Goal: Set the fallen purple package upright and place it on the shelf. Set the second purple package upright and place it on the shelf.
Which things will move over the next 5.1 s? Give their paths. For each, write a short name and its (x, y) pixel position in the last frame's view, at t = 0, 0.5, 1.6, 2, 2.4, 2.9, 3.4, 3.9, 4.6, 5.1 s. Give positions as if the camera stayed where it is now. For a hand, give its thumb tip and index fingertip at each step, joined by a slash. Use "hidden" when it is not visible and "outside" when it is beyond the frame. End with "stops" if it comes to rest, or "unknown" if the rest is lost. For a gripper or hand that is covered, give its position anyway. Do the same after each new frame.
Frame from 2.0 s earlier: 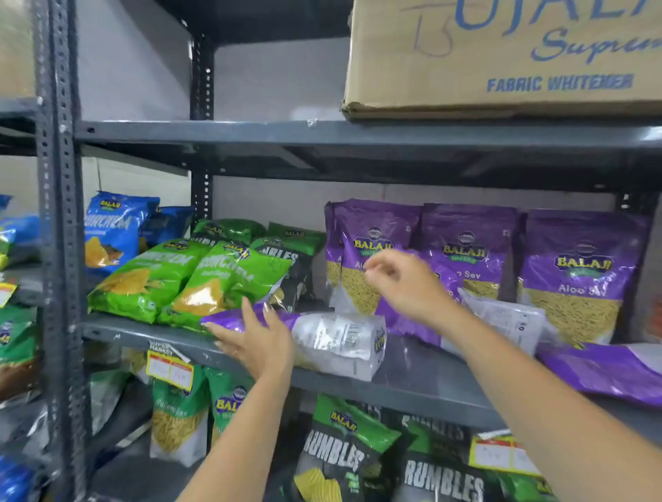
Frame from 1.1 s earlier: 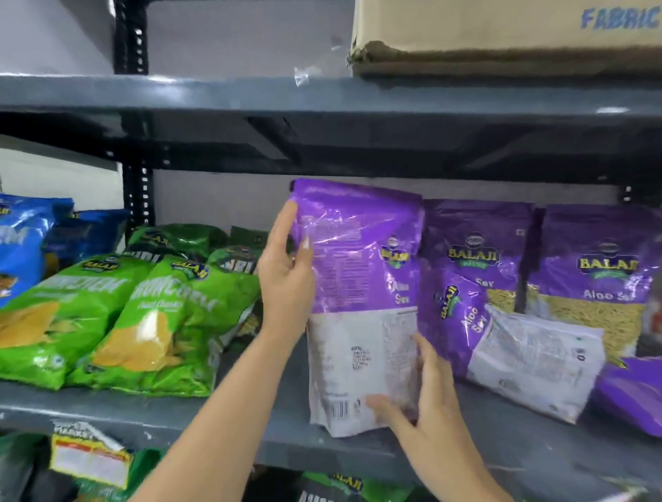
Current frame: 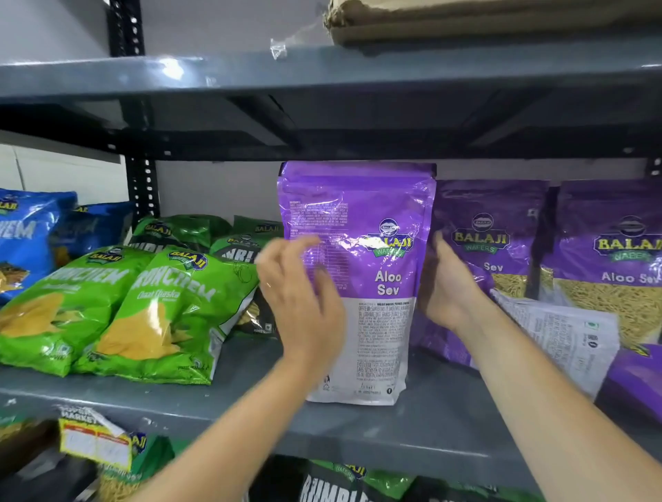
purple Aloo Sev packet: (359, 282) (356, 284) (348, 278) (338, 281) stops
purple Aloo Sev packet: (533, 331) (533, 331) (533, 331) (512, 315) (519, 291) (526, 287) (542, 295) (514, 288) (502, 291) (494, 287)
left hand: (321, 270)/(315, 240) (394, 311)/(337, 290) (302, 299)/(277, 280) (452, 375)/(469, 360) (438, 289)/(453, 299) (510, 297)/(445, 284) (494, 304)/(487, 293) (502, 311)/(458, 303) (515, 355)/(466, 313) (539, 359)/(486, 304)
right hand: (430, 227)/(391, 247) (376, 270)/(372, 279) (431, 255)/(475, 216) (484, 257)/(504, 280) (555, 255)/(538, 264) (590, 263)/(594, 299) (639, 259)/(573, 277) (605, 252)/(600, 235) (555, 249)/(569, 223) (618, 249)/(605, 261)

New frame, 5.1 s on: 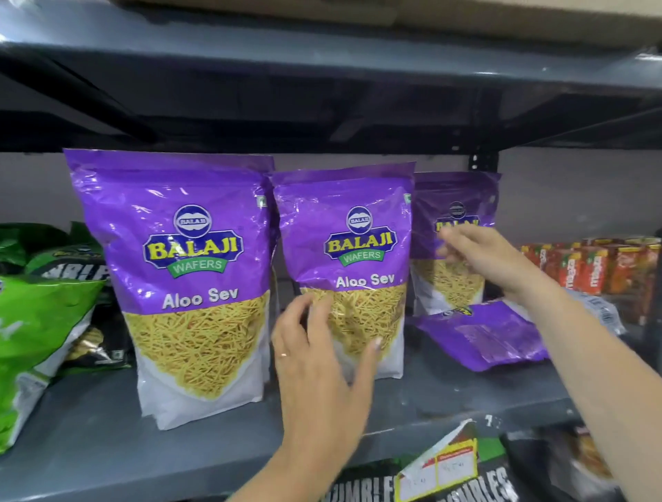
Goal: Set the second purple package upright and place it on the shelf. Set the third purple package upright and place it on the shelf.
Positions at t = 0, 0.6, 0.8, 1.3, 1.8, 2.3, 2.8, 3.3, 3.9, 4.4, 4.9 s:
purple Aloo Sev packet: (350, 271) (350, 271) (350, 271) (350, 271) (350, 271) (350, 271) (350, 271) (350, 271) (350, 271) (355, 274) (388, 270)
purple Aloo Sev packet: (512, 331) (555, 311) (550, 291) (527, 261) (503, 262) (519, 263) (482, 265) (471, 261) (498, 260) stops
left hand: (377, 337)/(332, 293) (458, 301)/(468, 307) (466, 232)/(485, 236) (479, 194)/(446, 178) (503, 276)/(486, 289) (492, 318)/(460, 278) (520, 298)/(475, 288) (478, 295)/(464, 283) (498, 299)/(479, 288) (374, 311)/(329, 296) (404, 310)/(368, 292)
right hand: (440, 230)/(434, 241) (535, 275)/(532, 292) (563, 263)/(552, 294) (539, 292)/(562, 278) (548, 276)/(530, 278) (580, 287)/(560, 284) (558, 311)/(545, 295) (518, 323)/(519, 288) (554, 302)/(590, 266) (376, 345)/(392, 283) (403, 339)/(424, 279)

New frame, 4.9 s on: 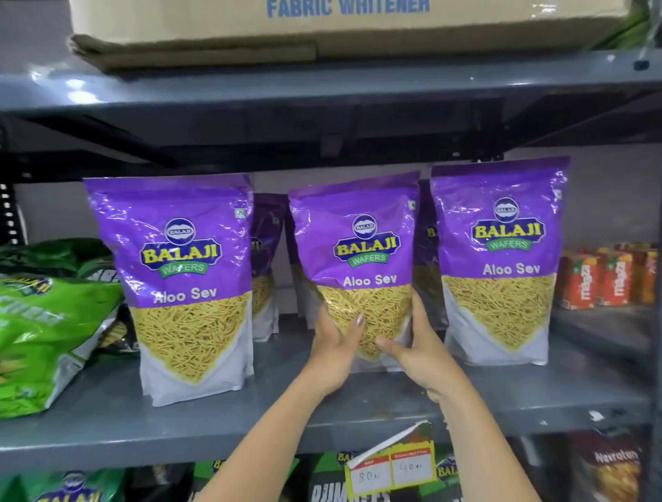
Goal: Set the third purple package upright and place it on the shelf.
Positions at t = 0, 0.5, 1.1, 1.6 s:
purple Aloo Sev packet: (184, 288) (184, 288) (191, 285) (225, 281)
left hand: (370, 311)/(344, 295) (150, 361)/(96, 329) (196, 380)/(158, 310) (227, 372)/(191, 305)
right hand: (374, 340)/(399, 282) (387, 303)/(414, 279) (196, 336)/(230, 297) (229, 329)/(257, 292)

